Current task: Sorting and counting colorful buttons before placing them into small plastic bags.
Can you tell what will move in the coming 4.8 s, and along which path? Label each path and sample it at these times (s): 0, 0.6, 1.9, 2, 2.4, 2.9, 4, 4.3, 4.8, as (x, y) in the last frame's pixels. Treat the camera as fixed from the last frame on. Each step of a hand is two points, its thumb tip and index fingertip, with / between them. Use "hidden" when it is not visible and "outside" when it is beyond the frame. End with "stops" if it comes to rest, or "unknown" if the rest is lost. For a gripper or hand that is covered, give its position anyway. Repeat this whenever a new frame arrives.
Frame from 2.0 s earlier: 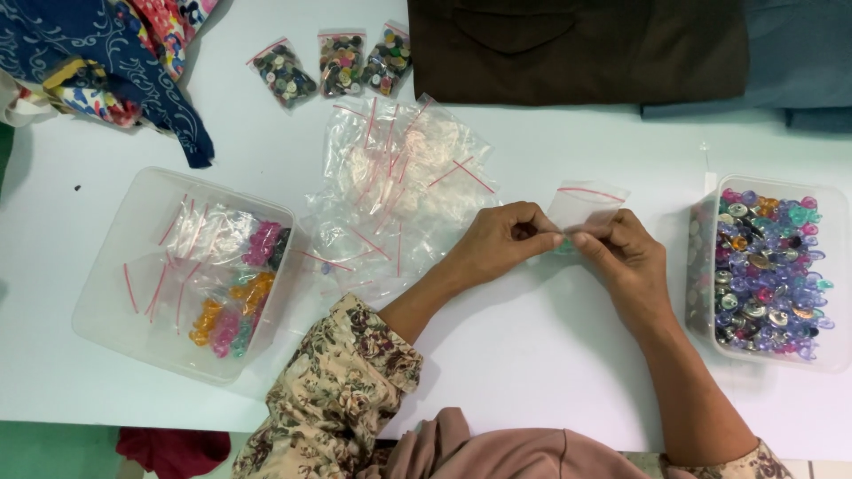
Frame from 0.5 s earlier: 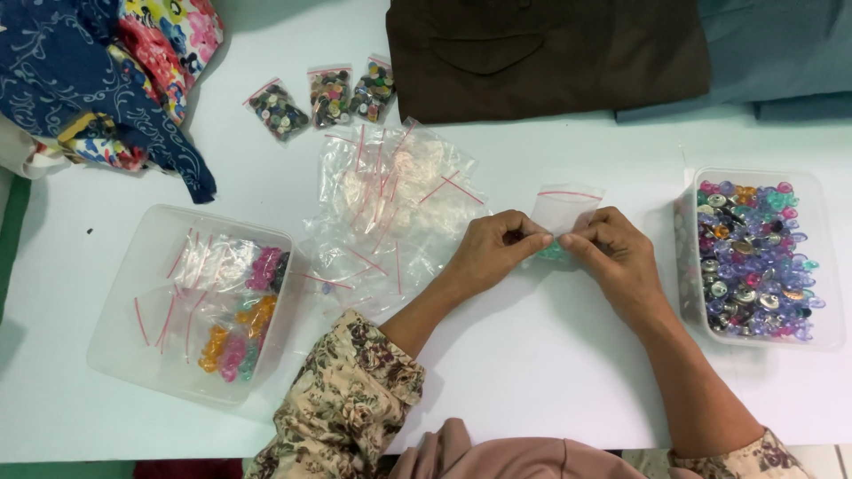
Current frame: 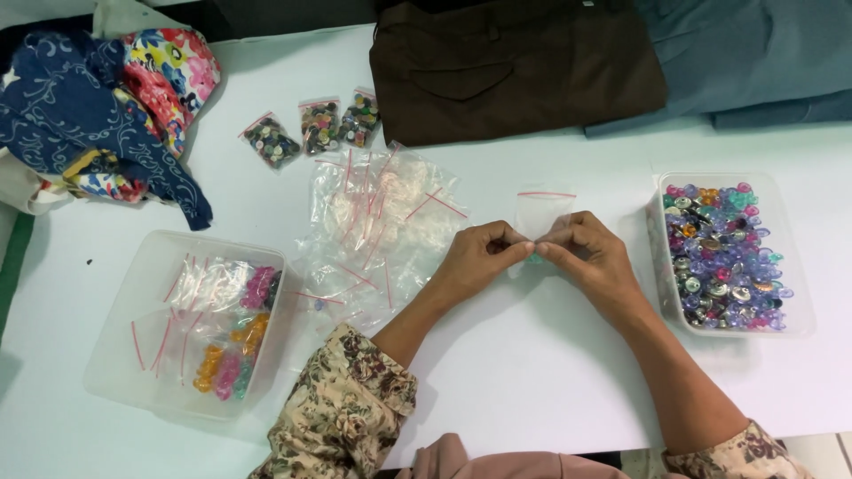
small zip bag of teal buttons: (543, 226) (534, 238) (556, 247) (556, 249) (553, 244) (547, 249) (539, 264) stops
left hand: (531, 247)/(525, 248) (531, 255)/(525, 258) (545, 264)/(543, 265) (544, 263)/(541, 263) (540, 261)/(538, 263) (537, 263)/(535, 263) (541, 255)/(536, 244) (546, 261)/(542, 252) (542, 257)/(540, 253)
right hand: (539, 246)/(541, 249) (552, 247)/(550, 248) (567, 239)/(556, 238) (549, 253)/(546, 257) (558, 247)/(551, 252) (558, 250)/(553, 251) (543, 259)/(546, 268) (556, 255)/(550, 252) (553, 257)/(548, 253)

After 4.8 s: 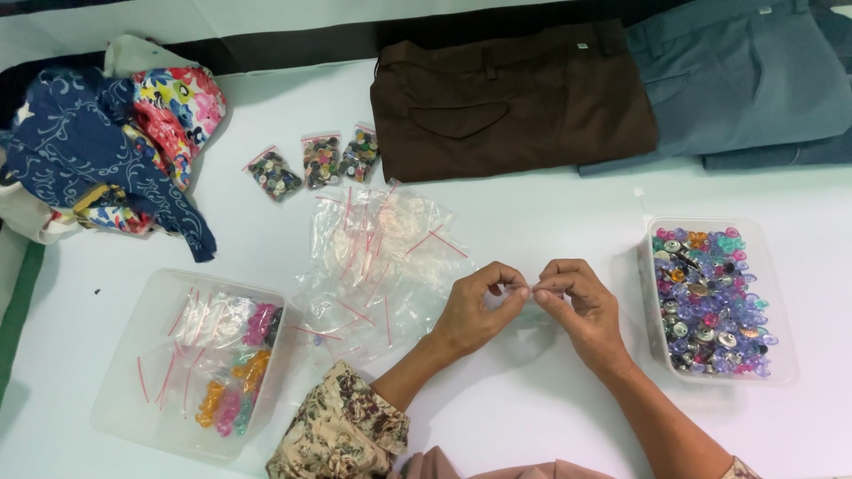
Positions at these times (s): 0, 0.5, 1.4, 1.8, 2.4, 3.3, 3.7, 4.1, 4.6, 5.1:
small zip bag of teal buttons: (530, 303) (530, 298) (524, 295) (511, 296) (512, 294) (180, 365) (157, 386) (197, 366) (186, 375) (186, 375)
left hand: (527, 294)/(525, 289) (522, 293)/(519, 290) (518, 291)/(516, 288) (521, 290)/(516, 289) (497, 264)/(494, 262) (94, 380)/(84, 385) (98, 406)/(91, 414) (159, 389)/(157, 382) (121, 387)/(123, 378) (486, 338)/(489, 328)
right hand: (539, 293)/(534, 289) (544, 289)/(539, 287) (539, 290)/(534, 286) (514, 306)/(515, 302) (503, 315)/(502, 316) (200, 371)/(192, 340) (149, 408)/(120, 355) (191, 369)/(158, 334) (183, 353)/(178, 331) (495, 339)/(484, 317)

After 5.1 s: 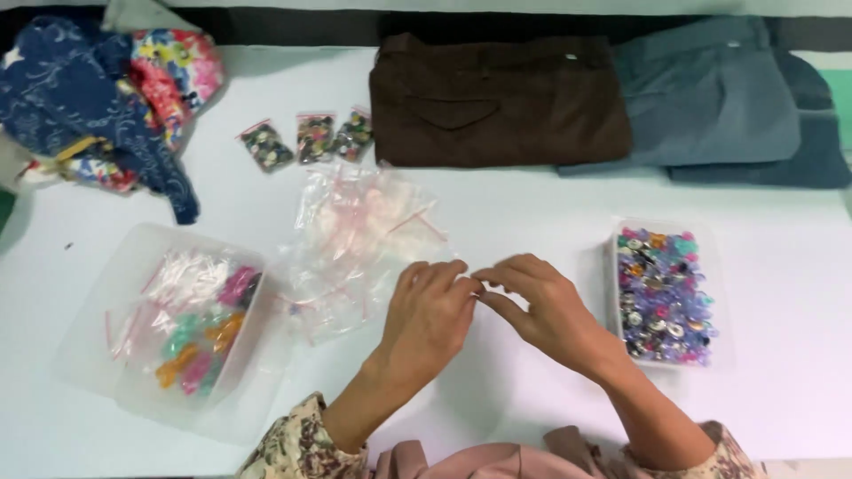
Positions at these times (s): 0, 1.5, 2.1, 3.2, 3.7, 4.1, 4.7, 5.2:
translucent purple button: hidden (580, 273) (510, 275) stops
translucent purple button: hidden (593, 277) (523, 283) stops
left hand: (473, 300)/(476, 291) (577, 282)/(571, 265) (503, 282)/(507, 267) (635, 279)/(637, 270) (510, 306)/(506, 291) (506, 312)/(503, 293) (636, 309)/(636, 296) (628, 309)/(625, 292)
right hand: (483, 295)/(474, 274) (588, 286)/(590, 271) (523, 289)/(523, 277) (642, 298)/(650, 287) (533, 310)/(531, 294) (520, 318)/(518, 304) (663, 302)/(665, 291) (654, 299)/(653, 290)

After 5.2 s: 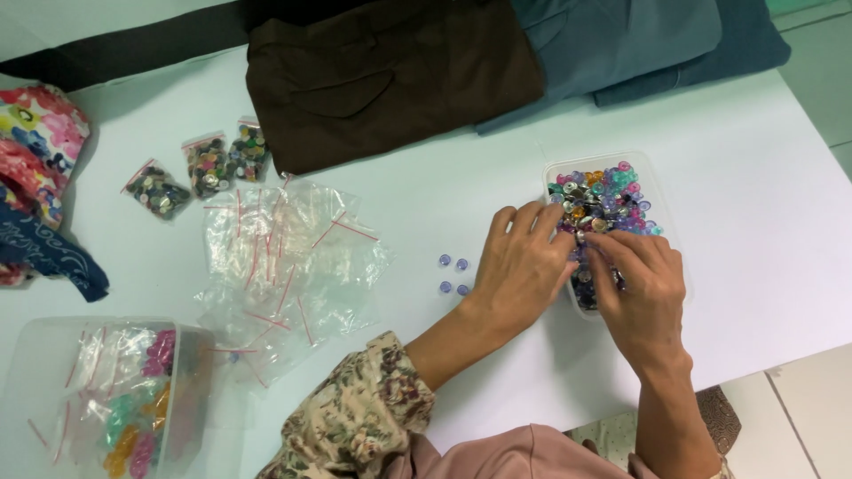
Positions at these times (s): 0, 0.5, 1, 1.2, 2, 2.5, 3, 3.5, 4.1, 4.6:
translucent purple button: hidden hidden hidden hidden hidden hidden hidden hidden (550, 297) (448, 375)
teal button: hidden hidden hidden hidden hidden hidden hidden hidden (498, 300) (430, 378)
left hand: (570, 263)/(562, 247) (444, 327)/(437, 316) (544, 261)/(561, 264) (581, 244)/(581, 251) (444, 342)/(437, 337) (497, 292)/(513, 288) (580, 230)/(581, 237) (583, 230)/(587, 233) (496, 303)/(492, 294) (433, 381)/(425, 369)
right hand: (592, 247)/(589, 239) (466, 329)/(460, 315) (589, 278)/(584, 260) (596, 274)/(602, 256) (465, 356)/(467, 342) (536, 313)/(535, 286) (608, 245)/(609, 233) (615, 241)/(616, 229) (555, 302)/(558, 287) (460, 380)/(453, 367)

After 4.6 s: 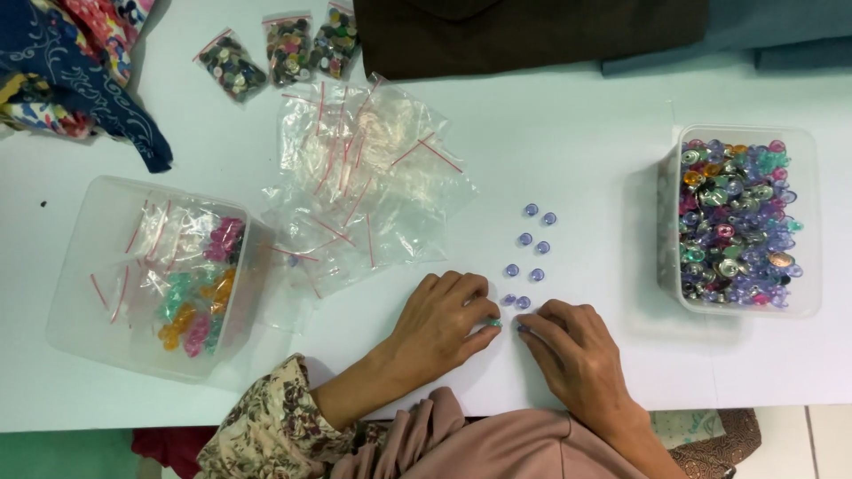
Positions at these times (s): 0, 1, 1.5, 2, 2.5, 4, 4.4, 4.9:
clear zip bag with red seal: hidden hidden hidden (405, 241) (404, 243) (351, 189) (482, 237) (504, 278)
teal button: (494, 322) (580, 302) hidden hidden hidden hidden hidden hidden
left hand: (496, 326)/(491, 312) (469, 310)/(474, 303) (466, 310)/(471, 303) (425, 276)/(419, 253) (409, 248)/(407, 258) (290, 191)/(312, 181) (426, 217)/(442, 213) (513, 289)/(521, 255)
right hand: (527, 331)/(525, 316) (577, 316)/(586, 289) (688, 224)/(703, 206) (499, 345)/(497, 336) (514, 271)/(510, 247) (525, 238)/(511, 220) (520, 259)/(509, 250) (530, 284)/(526, 283)

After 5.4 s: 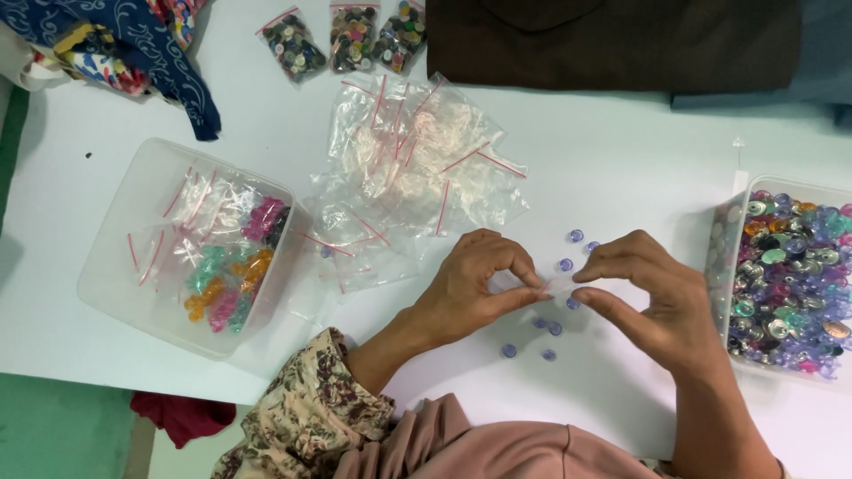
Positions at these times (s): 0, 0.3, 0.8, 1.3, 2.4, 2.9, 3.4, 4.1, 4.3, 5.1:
clear zip bag with red seal: (546, 286) (536, 285) (523, 294) (510, 269) (518, 275) stops
translucent purple button: (575, 236) (575, 236) (575, 236) (575, 236) (575, 261) hidden hidden hidden hidden hidden
translucent purple button: (592, 247) (592, 247) (592, 247) (592, 247) (582, 265) hidden hidden hidden hidden hidden
translucent purple button: (574, 302) (574, 302) (574, 302) (574, 302) (574, 302) (574, 302) (574, 302) (574, 302) (572, 301) (575, 278)
left hand: (547, 299)/(534, 290) (540, 293)/(529, 286) (538, 323)/(564, 264) (525, 306)/(540, 244) (536, 318)/(553, 249) stops
right hand: (576, 297)/(578, 276) (553, 303)/(568, 294) (548, 317)/(552, 318) (639, 233)/(637, 220) (573, 271)/(581, 249) (585, 273)/(580, 242) (568, 273)/(560, 257) (573, 284)/(574, 268) (579, 299)/(576, 268) (570, 289)/(566, 270)

